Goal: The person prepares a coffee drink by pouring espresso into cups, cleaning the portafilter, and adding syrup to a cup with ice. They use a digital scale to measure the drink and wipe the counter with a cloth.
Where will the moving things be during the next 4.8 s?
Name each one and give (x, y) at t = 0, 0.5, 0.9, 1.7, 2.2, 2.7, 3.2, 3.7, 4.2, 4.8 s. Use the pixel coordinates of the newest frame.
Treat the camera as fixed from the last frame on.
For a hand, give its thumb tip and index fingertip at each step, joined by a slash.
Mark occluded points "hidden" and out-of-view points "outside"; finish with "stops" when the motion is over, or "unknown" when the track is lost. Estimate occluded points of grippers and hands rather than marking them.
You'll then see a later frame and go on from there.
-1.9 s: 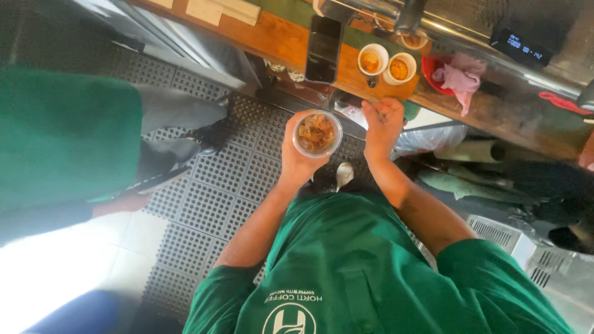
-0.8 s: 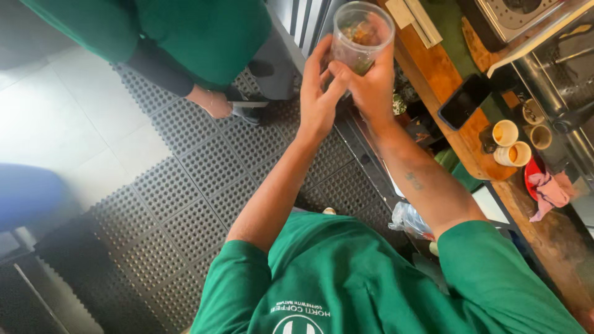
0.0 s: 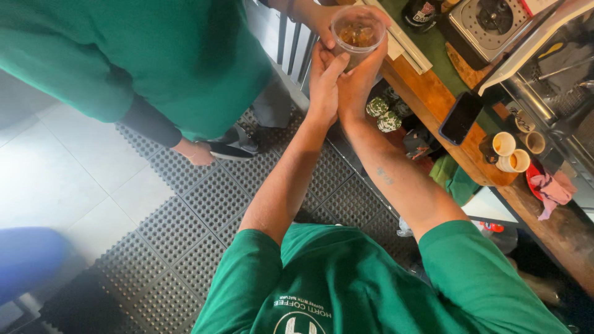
clear plastic cup of iced coffee: (358, 35) (352, 18) outside hidden hidden hidden hidden hidden hidden hidden
dark espresso cup with white interior: (501, 145) (501, 145) (501, 145) (496, 144) (489, 156) (479, 194) (476, 271) outside outside outside
white espresso cup: (515, 161) (515, 161) (515, 161) (510, 161) (509, 184) (495, 226) (478, 329) outside outside outside
left hand: (343, 57)/(336, 36) (335, 33)/(325, 11) (287, 31)/(289, 21) (494, 171)/(479, 161) (473, 167)/(467, 161) (455, 198)/(453, 193) (453, 262)/(449, 256) outside outside outside
right hand: (323, 54)/(384, 28) (323, 41)/(379, 11) (333, 129)/(351, 106) (492, 168)/(532, 163) (494, 186)/(523, 181) (478, 228)/(508, 221) (461, 322)/(490, 332) outside outside outside

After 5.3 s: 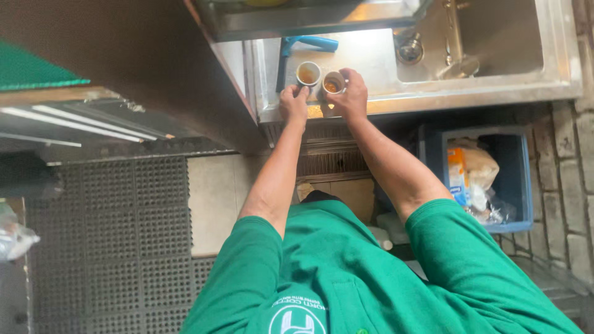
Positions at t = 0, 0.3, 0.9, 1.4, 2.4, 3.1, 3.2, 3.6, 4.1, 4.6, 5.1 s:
left hand: (307, 87)/(299, 89) (307, 92)/(294, 86) (170, 295)/(171, 292) outside outside outside outside outside outside outside outside
right hand: (328, 92)/(341, 72) (334, 90)/(350, 72) (234, 220)/(241, 216) (42, 271)/(53, 270) outside outside outside outside outside outside outside

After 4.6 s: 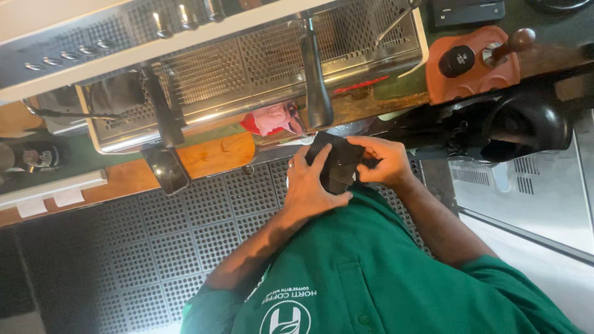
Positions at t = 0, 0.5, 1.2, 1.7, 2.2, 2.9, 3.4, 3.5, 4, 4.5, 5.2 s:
black digital scale with lit display: (335, 162) (354, 105) hidden hidden hidden (333, 97) stops
portafilter with black handle: (314, 70) (314, 70) hidden hidden (373, 145) (517, 160) (515, 127) (531, 128) (461, 164) (352, 194) (378, 174)
dark green cloth: (411, 143) (411, 143) (411, 143) (411, 143) (411, 143) (411, 143) (411, 143) (411, 143) (411, 143) (401, 145) (391, 171)
left hand: (347, 199)/(327, 148) (367, 121)/(330, 94) (321, 52)/(308, 2) outside outside (365, 207)/(363, 203) (346, 196)/(342, 196) (351, 194)/(348, 193) (435, 197)/(434, 193) (356, 219)/(348, 218) (378, 201)/(372, 191)
right hand: (359, 167)/(352, 140) (389, 127)/(390, 120) (303, 58)/(295, 66) (238, 67)/(237, 63) (344, 176)/(357, 179) (494, 172)/(495, 170) (493, 152)/(512, 147) (497, 152)/(520, 145) (449, 185)/(435, 180) (391, 147)/(397, 134) (383, 185)/(385, 172)

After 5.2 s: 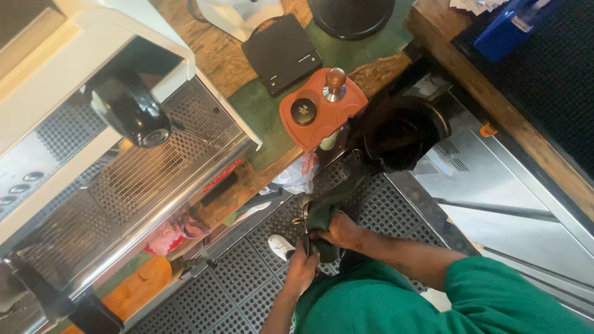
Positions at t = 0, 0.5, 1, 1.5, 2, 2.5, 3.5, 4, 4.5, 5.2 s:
portafilter with black handle: (306, 227) (306, 210) (310, 200) (306, 201) (312, 197) (315, 200) (308, 233) (317, 219) (303, 217) (318, 202)
dark green cloth: (329, 212) (332, 213) (330, 207) (324, 219) (333, 214) (337, 218) (330, 205) (346, 206) (338, 198) (344, 204)
left hand: (317, 254)/(311, 245) (322, 238)/(311, 232) (316, 230)/(307, 222) (314, 239)/(296, 217) (324, 240)/(307, 223) (323, 235)/(311, 221) (317, 249)/(319, 239) (321, 252)/(312, 240) (311, 247)/(309, 238) (328, 235)/(312, 223)
right hand: (312, 238)/(311, 224) (315, 216)/(316, 209) (319, 205)/(324, 202) (316, 212)/(315, 205) (321, 213)/(324, 206) (328, 209)/(328, 198) (326, 210)/(316, 191) (329, 202)/(326, 189) (340, 206)/(328, 196) (332, 204)/(331, 195)

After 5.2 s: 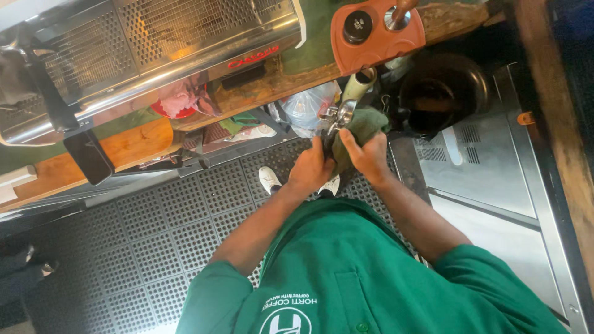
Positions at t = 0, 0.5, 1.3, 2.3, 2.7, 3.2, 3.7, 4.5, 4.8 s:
portafilter with black handle: (334, 125) (338, 122) (255, 148) (100, 72) (98, 59) (90, 53) (104, 72) stops
dark green cloth: (360, 132) (362, 133) (320, 136) stops
grey and yellow cloth: (13, 76) (13, 76) (13, 76) (13, 76) (13, 76) (13, 76) (37, 78) (130, 157) (149, 127)
left hand: (330, 160)/(319, 145) (333, 156)/(323, 144) (268, 178)/(266, 174) (132, 99)/(136, 109) (102, 68)/(110, 68) (4, 117)/outside (42, 87)/(14, 67) (142, 188)/(140, 179) (119, 159)/(55, 157)
right hand: (349, 128)/(351, 118) (385, 111)/(364, 110) (334, 126)/(337, 115) (150, 139)/(149, 133) (128, 100)/(131, 101) (116, 85)/(124, 92) (132, 89)/(136, 100) (147, 163)/(153, 153) (160, 145)/(156, 122)

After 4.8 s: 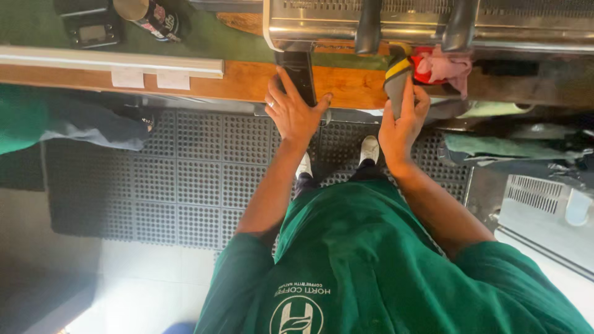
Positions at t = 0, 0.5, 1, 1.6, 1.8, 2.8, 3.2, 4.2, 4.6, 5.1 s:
clear plastic cup of iced coffee: hidden hidden hidden hidden hidden hidden hidden hidden outside (79, 247)
grey and yellow cloth: (398, 82) (299, 64) (321, 58) (259, 66) (294, 109) outside outside outside stops
black smartphone: (296, 76) (258, 98) (231, 94) (228, 124) (246, 89) (273, 64) stops
left hand: (328, 98)/(276, 69) (274, 126)/(248, 100) (255, 118)/(216, 95) (250, 145)/(210, 126) (266, 112)/(227, 87) (336, 119)/(320, 102) (398, 151)/(397, 139) (259, 122)/(259, 115) (239, 151)/(233, 143) (125, 212)/(88, 253)
right hand: (388, 104)/(408, 78) (292, 89)/(298, 61) (299, 77)/(313, 45) (269, 91)/(254, 65) (305, 130)/(299, 109) outside (530, 6)/outside (304, 37)/(307, 16) (198, 156)/(188, 148) (105, 253)/(27, 236)

